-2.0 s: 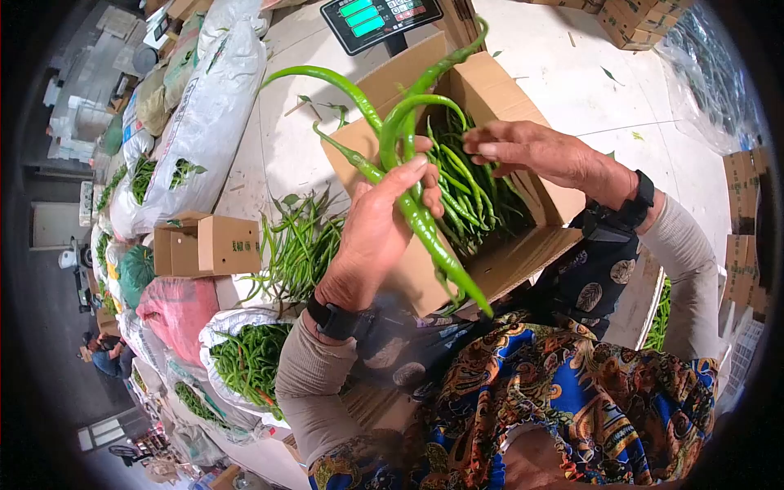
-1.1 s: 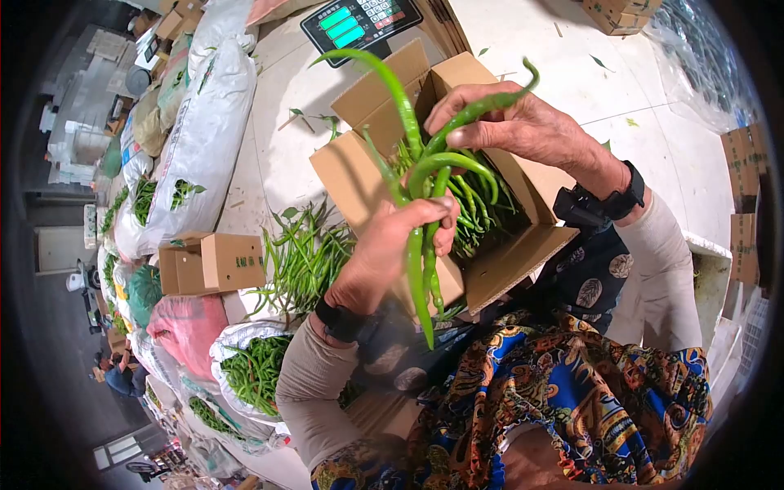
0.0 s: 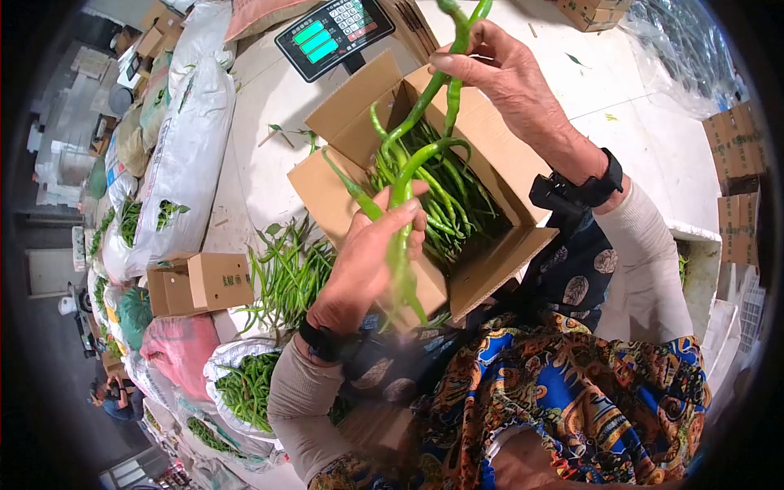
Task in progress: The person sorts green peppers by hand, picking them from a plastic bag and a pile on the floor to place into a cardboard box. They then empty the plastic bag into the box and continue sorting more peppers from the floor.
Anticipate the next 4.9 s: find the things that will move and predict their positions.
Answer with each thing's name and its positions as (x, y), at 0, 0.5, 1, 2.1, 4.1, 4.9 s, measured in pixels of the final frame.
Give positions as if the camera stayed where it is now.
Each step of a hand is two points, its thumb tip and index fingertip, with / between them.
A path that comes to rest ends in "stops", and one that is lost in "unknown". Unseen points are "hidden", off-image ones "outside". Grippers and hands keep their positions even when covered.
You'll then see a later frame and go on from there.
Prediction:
bunch of long green peppers: (398, 214) (436, 227) (304, 214) (400, 178) (399, 198) (399, 198)
pair of curved green peppers: (447, 73) (483, 57) (440, 164) hidden hidden hidden
left hand: (415, 208)/(424, 193) (436, 263)/(434, 234) (310, 209)/(320, 184) (343, 181)/(358, 172) (282, 293)/(285, 283) (320, 301)/(304, 288)
right hand: (443, 63)/(457, 61) (466, 39)/(476, 28) (421, 163)/(416, 150) (388, 175)/(388, 174) (442, 212)/(443, 203) (449, 206)/(456, 197)

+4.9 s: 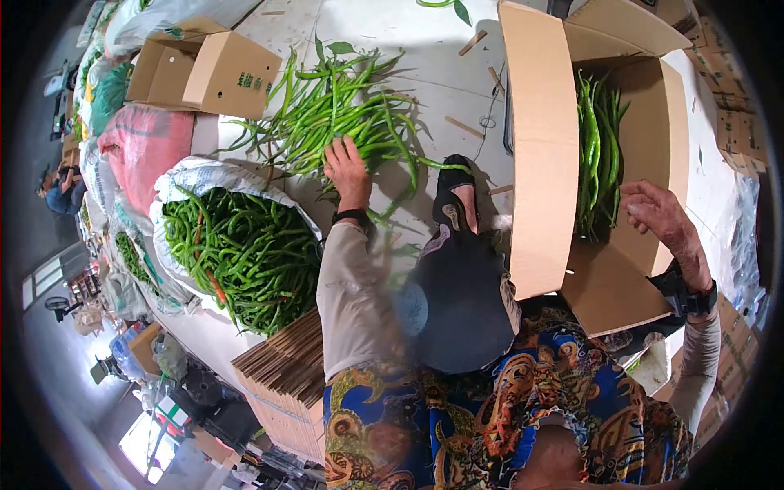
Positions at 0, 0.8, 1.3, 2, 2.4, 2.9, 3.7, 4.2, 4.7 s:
bunch of long green peppers: (365, 145) (383, 157) (346, 156) (221, 30) (651, 61) (593, 68) (431, 52) (445, 51) (429, 42)
small green pepper: hidden hidden hidden hidden hidden hidden outside (539, 2) (714, 142)
left hand: (354, 162)/(346, 137) (372, 182)/(368, 172) (346, 198)/(337, 184) (245, 34)/(265, 14) (701, 104)/(655, 17) (625, 102)/(614, 75) (479, 73)/(468, 43) (495, 59)/(482, 26) (501, 73)/(470, 1)
right hand: (633, 205)/(625, 193) (623, 199)/(616, 187) (642, 207)/(631, 189) (673, 239)/(660, 208) (704, 271)/(683, 245) (706, 92)/(662, 83) outside outside/(495, 9) unknown

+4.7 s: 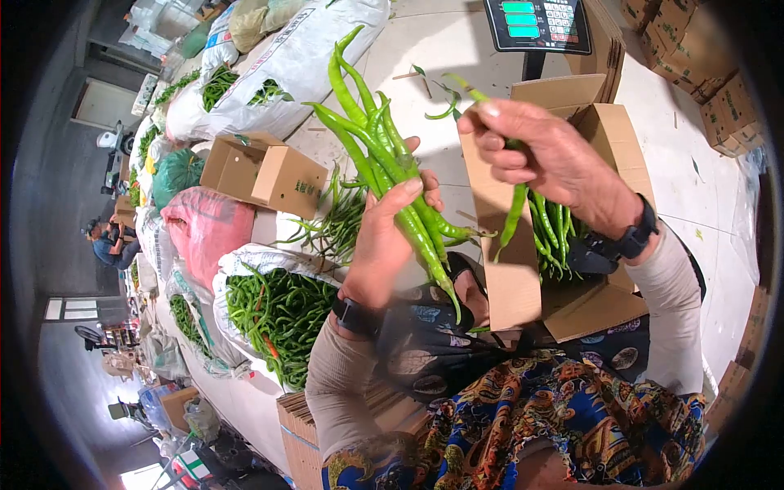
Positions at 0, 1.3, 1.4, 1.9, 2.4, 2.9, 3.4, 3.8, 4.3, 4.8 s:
bunch of long green peppers: (392, 174) (417, 198) (413, 179) (420, 188) (396, 191) (404, 186) (398, 190) (402, 184) (410, 176) (426, 182)
left hand: (415, 184)/(412, 145) (433, 181)/(437, 157) (435, 182)/(440, 157) (440, 202)/(444, 168) (411, 190)/(413, 158) (419, 189)/(420, 164) (402, 172)/(406, 158) (405, 175)/(408, 153) (403, 173)/(404, 152) (396, 168)/(403, 150)
right hand: (493, 106)/(467, 134) (709, 341)/(708, 340) (715, 293)/(713, 290) (478, 175)/(465, 150) (434, 122)/(430, 111) (435, 140)/(432, 130) (420, 185)/(423, 164) (422, 206)/(429, 187) (439, 173)/(432, 177) (464, 164)/(443, 151)

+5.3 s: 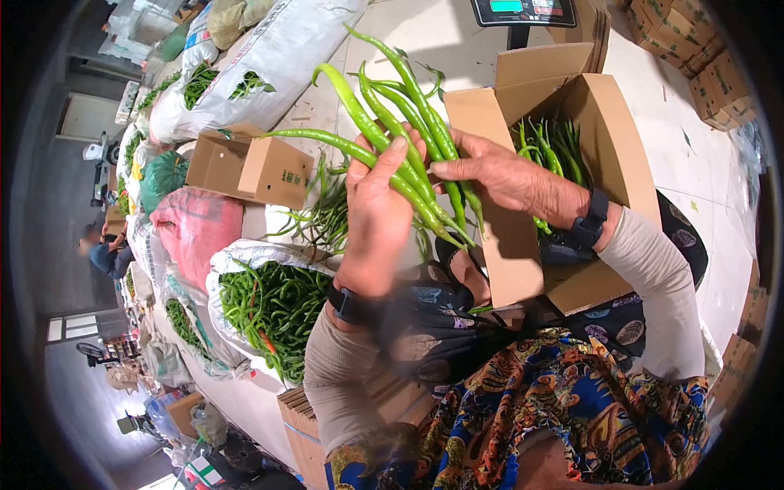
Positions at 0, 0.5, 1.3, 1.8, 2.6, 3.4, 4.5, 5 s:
bunch of long green peppers: (410, 149) (421, 145) (443, 150) (445, 156) (603, 163) (552, 165) stops
bunch of long green peppers: hidden hidden hidden hidden hidden hidden (369, 217) (389, 222)
left hand: (400, 144)/(397, 122) (409, 144)/(400, 115) (442, 135)/(448, 112) (404, 120)/(434, 105) (431, 138)/(451, 126) (394, 263)/(395, 253) (376, 238)/(349, 220) (391, 246)/(378, 234)
right hand: (436, 165)/(420, 149) (440, 142)/(422, 130) (434, 128)/(424, 120) (437, 177)/(424, 151) (595, 171)/(584, 147) (592, 204)/(577, 171) (583, 233)/(566, 214) (570, 234)/(556, 214)

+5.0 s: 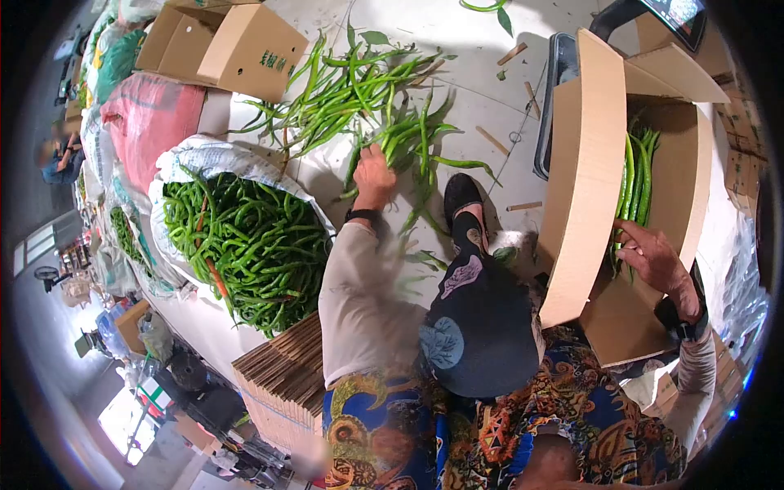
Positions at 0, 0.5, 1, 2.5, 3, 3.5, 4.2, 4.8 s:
bunch of long green peppers: (392, 141) (365, 166) (314, 160) (586, 94) (654, 143) (635, 182) (631, 166) (692, 179)
left hand: (387, 170)/(375, 153) (372, 192)/(365, 184) (334, 186)/(340, 177) (624, 144)/(617, 102) (685, 227)/(662, 171) (662, 205)/(643, 146) (605, 190)/(571, 128) (667, 277)/(668, 189)
right hand: (624, 254)/(619, 224) (630, 252)/(626, 219) (642, 270)/(639, 234) (671, 57)/(635, 47) (704, 114)/(674, 101) (692, 189)/(646, 166) (674, 188)/(629, 153) (737, 237)/(704, 180)

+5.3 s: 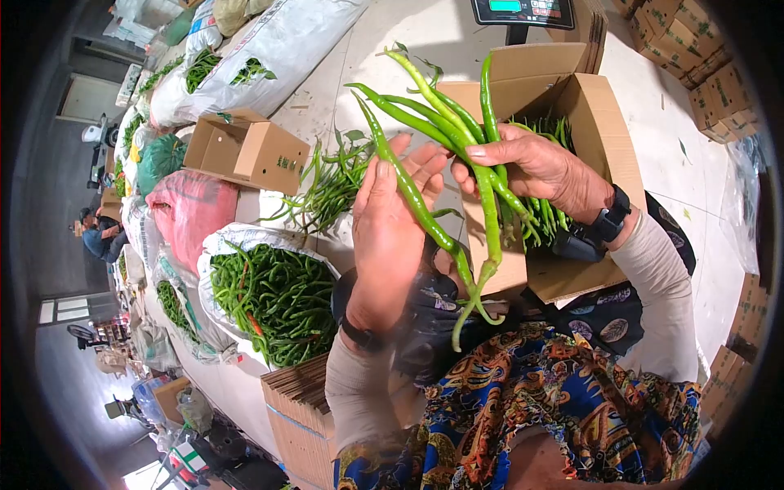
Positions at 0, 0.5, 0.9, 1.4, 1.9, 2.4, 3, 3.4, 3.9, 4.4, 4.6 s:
bunch of long green peppers: (463, 153) (455, 173) (577, 124) (546, 176) stops
small bunch of green peppers: hidden hidden hidden (390, 243) (385, 268) (403, 247) (398, 263) (388, 255) (432, 219) (412, 211) (412, 214)
left hand: (382, 161)/(406, 141) (411, 159)/(424, 139) (405, 162)/(421, 141) (340, 246)/(341, 238) (381, 283)/(374, 285) (398, 259)/(389, 257) (394, 281)/(388, 275) (389, 267)/(386, 263) (417, 225)/(417, 216) (401, 217)/(400, 210) (400, 221)/(398, 214)
right hand: (473, 153)/(446, 150) (448, 205)/(437, 172) (558, 124)/(552, 114) (553, 156)/(550, 156) (562, 174)/(560, 171) (548, 174)/(545, 172) (538, 177)/(539, 179) (546, 180)/(546, 182) (536, 179)/(539, 184) stops

